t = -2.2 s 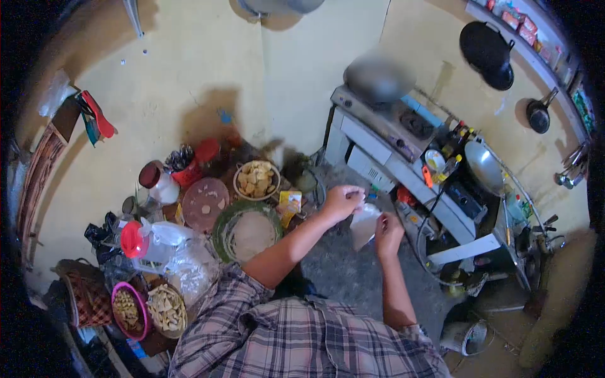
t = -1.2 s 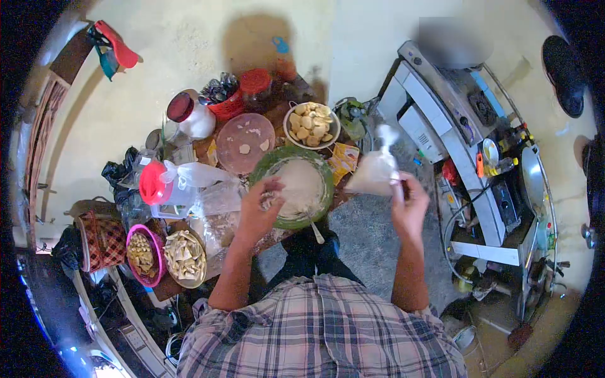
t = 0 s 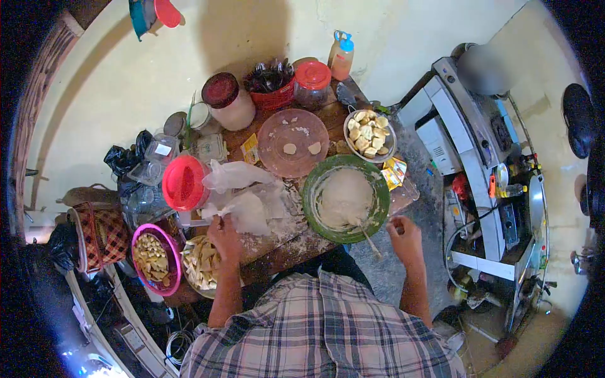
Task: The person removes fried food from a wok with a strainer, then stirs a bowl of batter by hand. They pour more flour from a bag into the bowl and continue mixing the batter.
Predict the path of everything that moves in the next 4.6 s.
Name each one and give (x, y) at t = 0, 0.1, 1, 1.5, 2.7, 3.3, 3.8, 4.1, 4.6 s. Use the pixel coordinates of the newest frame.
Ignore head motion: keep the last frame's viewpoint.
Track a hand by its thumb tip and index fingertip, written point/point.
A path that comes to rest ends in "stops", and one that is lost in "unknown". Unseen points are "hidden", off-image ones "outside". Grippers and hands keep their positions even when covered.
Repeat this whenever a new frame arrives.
metal spoon: (369, 239) (369, 239) (357, 196) (364, 206) (361, 211) (355, 208) (374, 211) (360, 234) (352, 197)
left hand: (228, 215)/(228, 221) (227, 209)/(225, 214) (294, 229)/(281, 212) (310, 213)/(299, 187) (307, 213)/(299, 192) stops
right hand: (390, 224)/(394, 221) (383, 234)/(392, 230) (368, 209)/(367, 199) (375, 212)/(374, 206) (372, 210)/(371, 203) (367, 218)/(364, 213) (383, 206)/(383, 206) (370, 233)/(373, 231) (354, 211)/(351, 208)

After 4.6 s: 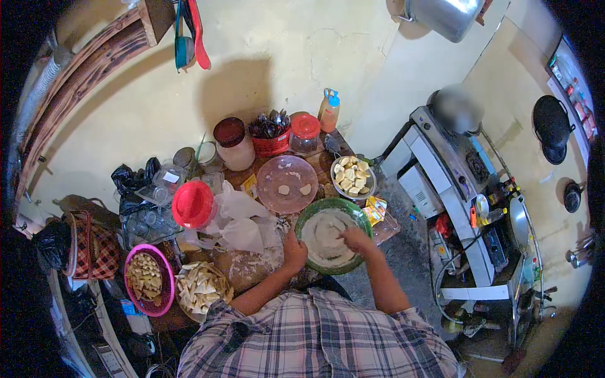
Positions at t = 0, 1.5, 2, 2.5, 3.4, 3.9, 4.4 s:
metal spoon: (338, 230) hidden (329, 229) (346, 233) (348, 254) (333, 237) (347, 255)
right hand: (341, 241)/(338, 239) (329, 253)/(331, 253) (334, 238)/(336, 237) (354, 239)/(356, 237) (359, 256)/(361, 258) (337, 245)/(340, 246) (354, 259)/(357, 258)

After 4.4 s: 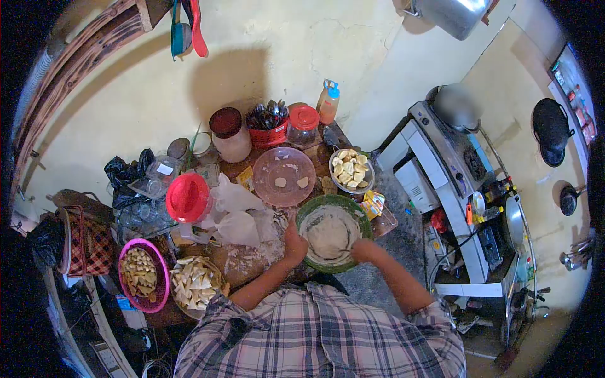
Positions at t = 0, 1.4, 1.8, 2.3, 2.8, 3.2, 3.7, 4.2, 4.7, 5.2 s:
metal spoon: (344, 250) hidden (350, 248) (353, 244) (348, 245) (331, 252) (336, 241) stops
left hand: (299, 234)/(293, 213) (300, 235)/(293, 216) (322, 242)/(322, 230) (324, 255)/(321, 237) (314, 234)/(316, 218) (311, 232)/(310, 218) (296, 230)/(295, 209) stops
right hand: (351, 254)/(355, 253) (333, 242)/(336, 240) (359, 255)/(361, 256) (365, 252)/(363, 255) (357, 251)/(355, 247) (337, 262)/(337, 259) (341, 249)/(345, 248) (337, 259)/(343, 254) (335, 260)/(336, 256) (341, 252)/(343, 252)

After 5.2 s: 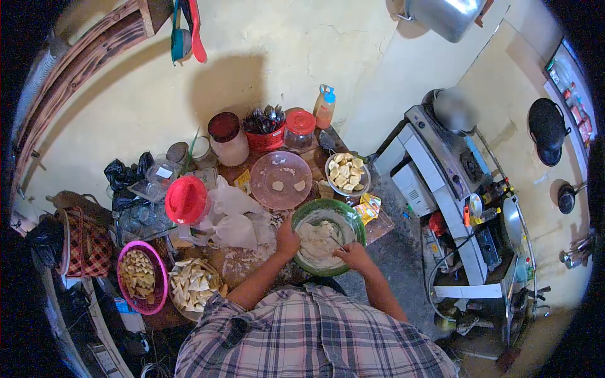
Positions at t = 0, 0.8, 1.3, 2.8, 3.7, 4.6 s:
right hand: (337, 254)/(340, 254) (345, 247)/(340, 243) (345, 246)/(342, 244) (341, 248)/(336, 240) (334, 253)/(337, 251) (348, 252)/(351, 252)

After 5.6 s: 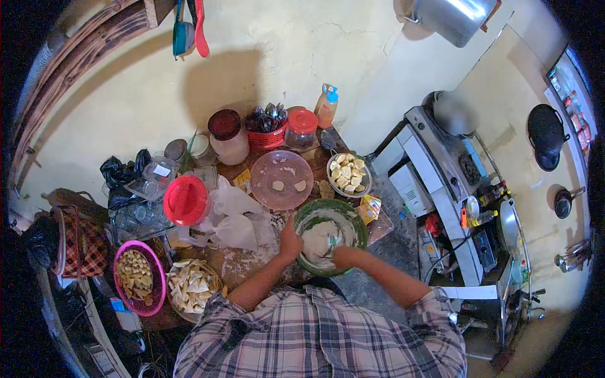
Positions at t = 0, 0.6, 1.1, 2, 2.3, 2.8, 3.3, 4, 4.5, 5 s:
metal spoon: (332, 244) (333, 244) (330, 237) (335, 236) (334, 241) (347, 230) (357, 229) (339, 239) (347, 237) (355, 235)
right hand: (337, 267)/(340, 263) (338, 265)/(341, 263) (323, 260)/(327, 258) (339, 233)/(341, 232) (338, 264)/(341, 260) (358, 231)/(360, 232) (368, 232)/(367, 228) (338, 256)/(340, 256) (347, 237)/(350, 237) (364, 232)/(366, 232)

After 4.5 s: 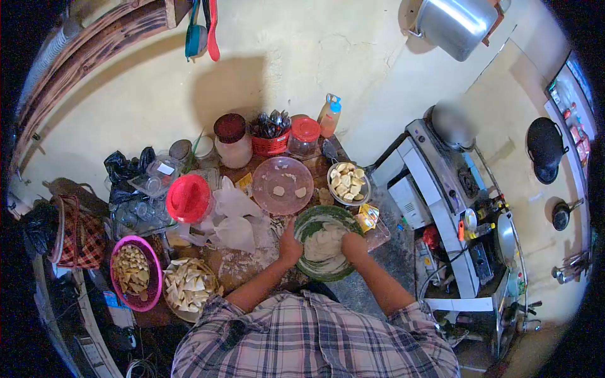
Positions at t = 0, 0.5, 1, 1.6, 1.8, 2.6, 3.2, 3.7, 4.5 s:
metal spoon: (344, 243) (352, 242) (339, 258) (340, 243) (342, 256) (343, 256) (345, 254) (343, 253) (337, 244)
left hand: (297, 239)/(292, 217) (302, 236)/(302, 213) (302, 235)/(307, 211) (294, 236)/(296, 215) (294, 238)/(296, 217) (290, 240)/(289, 219) (294, 241)/(293, 219) (293, 240)/(292, 218) (296, 237)/(295, 214)
right hand: (345, 243)/(347, 244) (362, 239)/(363, 239) (346, 270)/(348, 270) (344, 246)/(345, 246) (349, 260)/(351, 262) (348, 248)/(348, 247) (355, 251)/(358, 250) (351, 254)/(353, 253) (348, 236)/(349, 236)

